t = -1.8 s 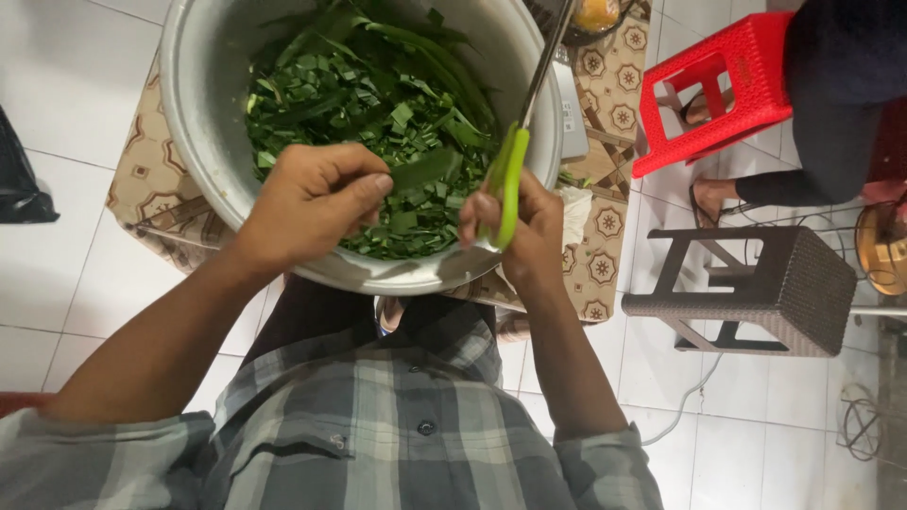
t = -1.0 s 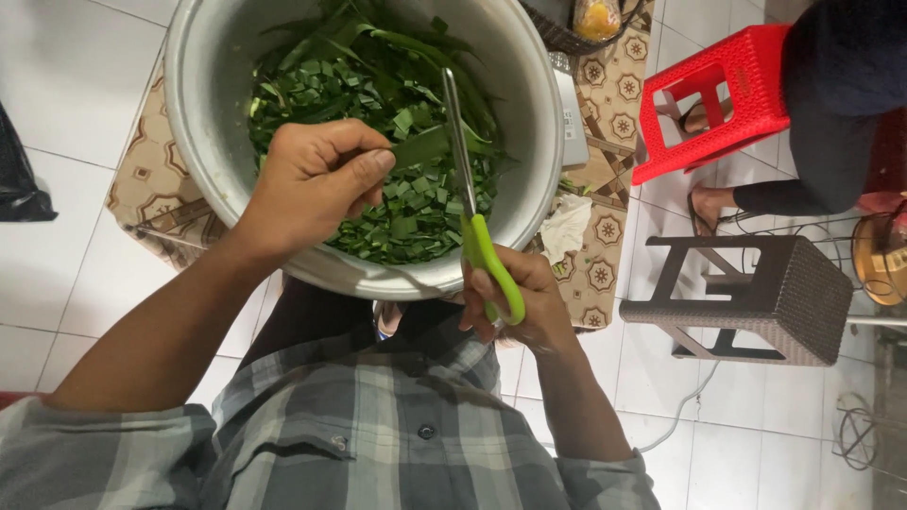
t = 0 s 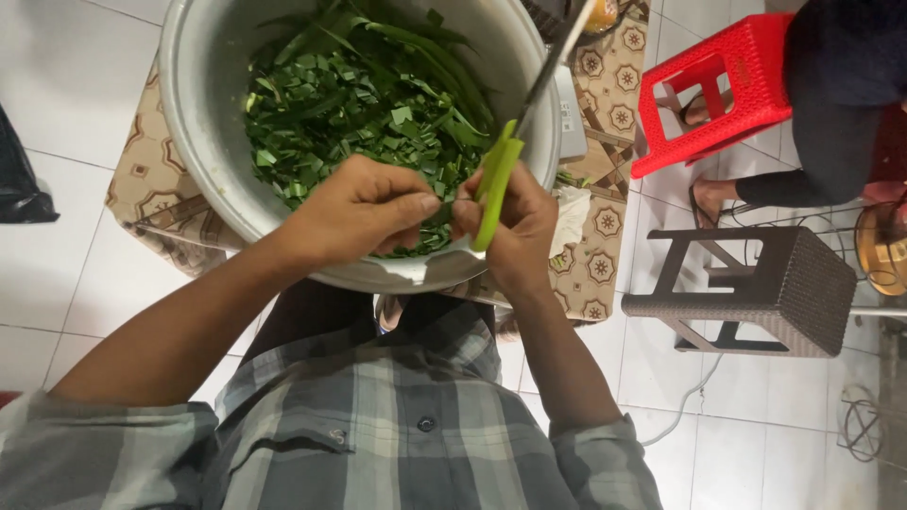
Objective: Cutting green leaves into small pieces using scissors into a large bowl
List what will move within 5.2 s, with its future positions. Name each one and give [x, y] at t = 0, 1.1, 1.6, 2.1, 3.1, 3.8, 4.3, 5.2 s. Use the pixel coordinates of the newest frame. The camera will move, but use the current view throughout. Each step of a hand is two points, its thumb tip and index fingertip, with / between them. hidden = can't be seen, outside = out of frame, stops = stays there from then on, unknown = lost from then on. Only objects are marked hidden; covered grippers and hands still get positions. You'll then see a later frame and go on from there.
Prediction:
green-handled scissors: [516, 130] [474, 225] [461, 235] [456, 246] [533, 237] [540, 232] [530, 231] [542, 238]
short green leaf strip: [442, 213] [420, 148] [416, 156] [418, 163] hidden hidden hidden hidden
left hand: [427, 204]/[438, 223] [377, 161]/[379, 178] [391, 165]/[395, 182] [398, 170]/[404, 182] [419, 105]/[435, 77] [388, 140]/[385, 57] [386, 224]/[415, 163] [386, 193]/[367, 179]
right hand: [451, 201]/[467, 186] [491, 293]/[466, 295] [480, 304]/[452, 302] [473, 311]/[448, 310] [540, 294]/[515, 298] [551, 282]/[520, 292] [539, 285]/[513, 292] [548, 289]/[521, 297]

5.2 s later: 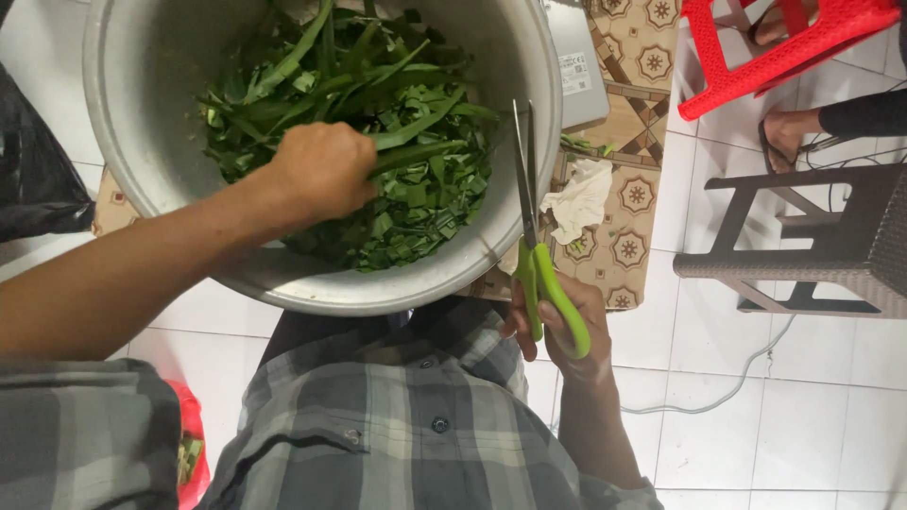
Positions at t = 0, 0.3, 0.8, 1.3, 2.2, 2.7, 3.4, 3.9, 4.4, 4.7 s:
green-handled scissors: [531, 239] [524, 246] [521, 250] [489, 245] [463, 234] [450, 237] [449, 255] [454, 259] [444, 251] [448, 260]
broad green leaf: [411, 154] [405, 140] [412, 131] [403, 139] [353, 156] [354, 175] [353, 159] [355, 163] [352, 180] [355, 170]
left hand: [370, 190]/[348, 176] [359, 156]/[350, 148] [345, 138]/[353, 126] [335, 150]/[347, 149] [286, 160]/[294, 165] [295, 172]/[304, 186] [287, 164]/[297, 170] [293, 170]/[303, 181] [306, 186]/[311, 191] [303, 176]/[308, 186]
right hand: [537, 302]/[512, 306] [532, 309]/[509, 313] [532, 316]/[502, 322] [503, 313]/[472, 319] [470, 298]/[452, 312] [454, 304]/[446, 317] [468, 329]/[438, 331] [477, 338]/[445, 331] [453, 318]/[444, 330] [465, 333]/[441, 337]

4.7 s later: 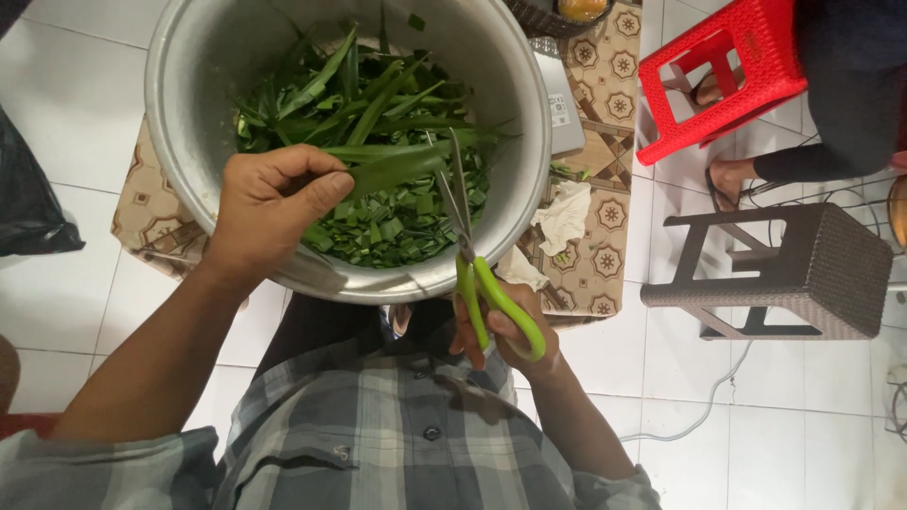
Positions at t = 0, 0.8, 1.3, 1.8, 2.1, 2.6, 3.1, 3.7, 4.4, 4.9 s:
green-handled scissors: [468, 251] [465, 244] [458, 248] [454, 252] [462, 246] [462, 260] [457, 256] [451, 255] [449, 262] [442, 260]
left hand: [348, 173]/[351, 182] [352, 174]/[358, 183] [366, 174]/[374, 188] [374, 176]/[382, 187] [353, 182]/[365, 190] [331, 190]/[339, 190] [342, 193]/[350, 195] [358, 196]/[370, 199] [364, 192]/[377, 197] [381, 192]/[390, 192]
right hand: [485, 312]/[458, 323] [473, 299]/[461, 314] [463, 301]/[459, 318] [467, 308]/[454, 323] [470, 296]/[460, 315] [486, 319]/[456, 329] [468, 306]/[457, 321] [461, 309]/[453, 324] [467, 317]/[448, 333] [453, 317]/[452, 331]

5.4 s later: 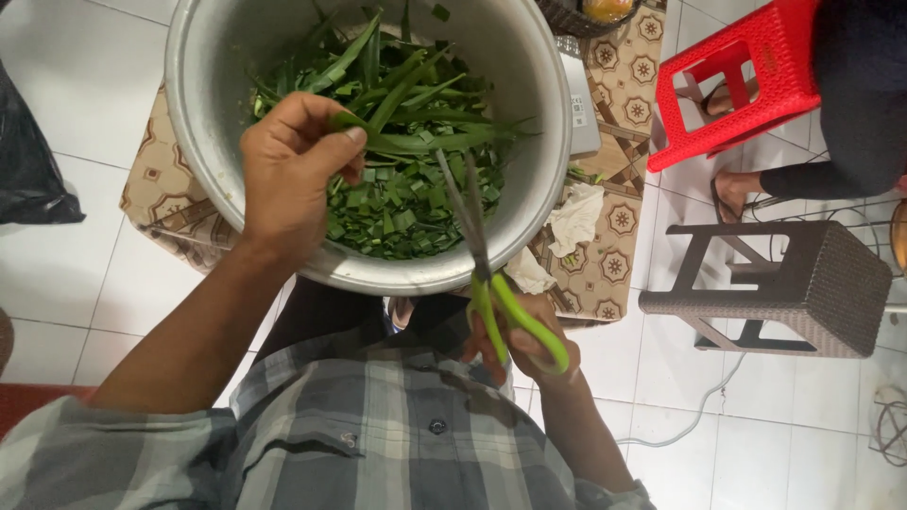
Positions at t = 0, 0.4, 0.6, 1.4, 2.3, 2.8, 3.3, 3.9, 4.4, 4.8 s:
green-handled scissors: [482, 268] [453, 270] [458, 259] [458, 264] [444, 258] [452, 267] [440, 264] [430, 265] [489, 251] [504, 256]
broad green leaf: [361, 129] [375, 142] [383, 147] [383, 154] [404, 175] [395, 172] [403, 192] [398, 200] hidden hidden
left hand: [359, 131]/[351, 130] [346, 132]/[339, 123] [354, 150]/[343, 149] [362, 159]/[347, 161] [393, 179]/[382, 170] [377, 175]/[374, 164] [389, 190]/[384, 180] [397, 194]/[388, 187] [426, 113]/[428, 116] [432, 89]/[420, 95]
right hand: [514, 338]/[475, 336] [475, 331]/[460, 339] [472, 321]/[461, 330] [477, 327]/[457, 333] [456, 322]/[446, 338] [471, 333]/[450, 337] [448, 325]/[443, 338] [442, 327]/[436, 343] [499, 312]/[476, 317] [514, 315]/[490, 323]

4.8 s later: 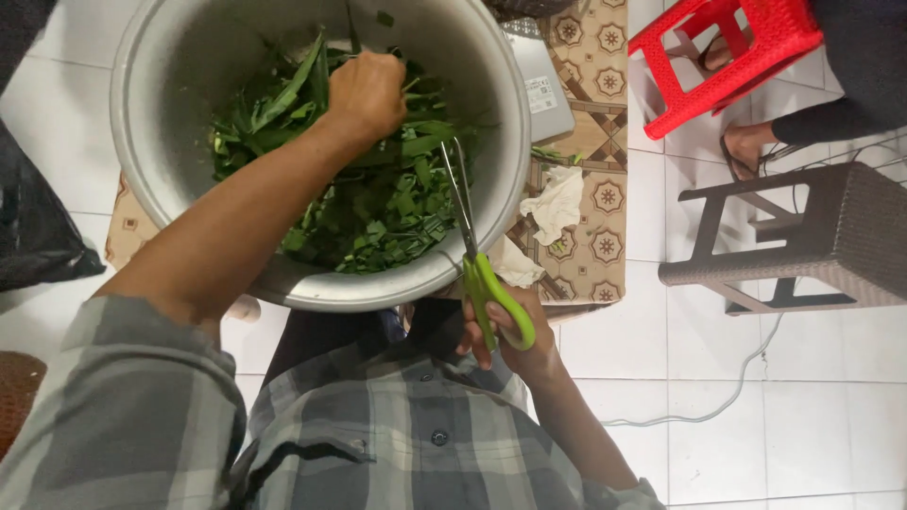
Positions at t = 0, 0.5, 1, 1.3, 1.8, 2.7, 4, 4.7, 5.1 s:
green-handled scissors: [472, 251] [479, 251] [468, 243] [455, 249] [440, 250] [432, 249] [437, 249] [441, 258] [437, 273]
long narrow green leaf: hidden hidden [362, 70] [373, 110] [317, 124] [285, 134] [317, 199] [304, 228] [300, 204]
left hand: [395, 93]/[383, 101] [387, 95]/[385, 108] [353, 36]/[356, 29] [290, 63]/[320, 53] [224, 150]/[207, 174] [197, 190]/[210, 188] [218, 248]/[218, 223] [213, 260]/[216, 232] [202, 249]/[199, 220]
right hand: [488, 309]/[468, 319] [495, 308]/[472, 321] [483, 300]/[465, 317] [479, 307]/[459, 323] [469, 308]/[448, 325] [463, 309]/[441, 320] [463, 310]/[446, 319] [456, 317]/[450, 323] [471, 341]/[442, 337]

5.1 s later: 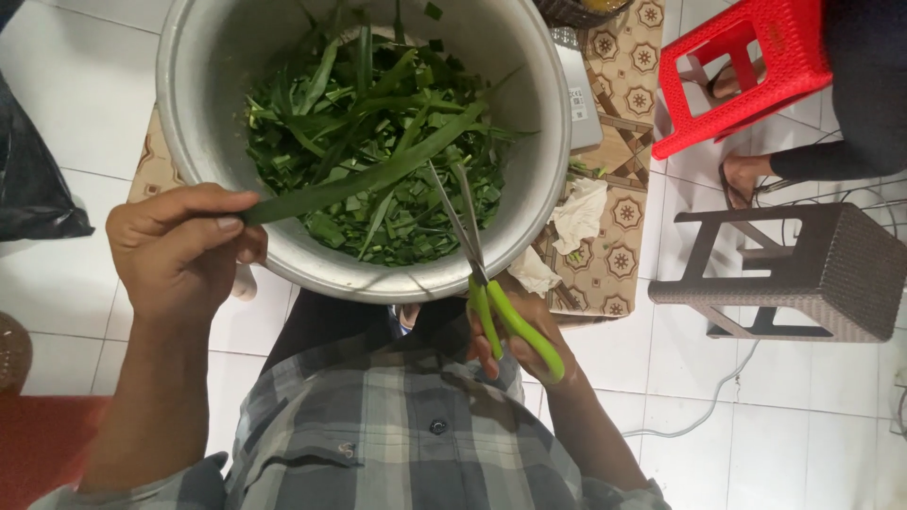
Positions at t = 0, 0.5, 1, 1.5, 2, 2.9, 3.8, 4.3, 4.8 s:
green-handled scissors: [479, 273] [474, 265] [477, 272] [479, 268] [479, 255] [475, 255] [473, 256] [470, 265] [469, 263]
long narrow green leaf: [344, 188] [347, 212] [351, 211] [360, 209] [366, 212] [372, 196] [382, 211] [386, 203] [386, 203]
left hand: [242, 225]/[242, 195] [251, 239]/[261, 208] [263, 238]/[269, 210] [278, 235]/[283, 208] [293, 231]/[303, 207] [301, 216]/[312, 195] [309, 224]/[317, 208] [313, 221]/[321, 203] [322, 211]/[330, 196]
right hand: [513, 345]/[475, 337] [486, 327]/[475, 330] [514, 345]/[472, 338] [515, 341]/[473, 332] [488, 322]/[470, 323] [498, 323]/[464, 327] [481, 313]/[471, 326] [500, 336]/[461, 331] [502, 335]/[485, 351]

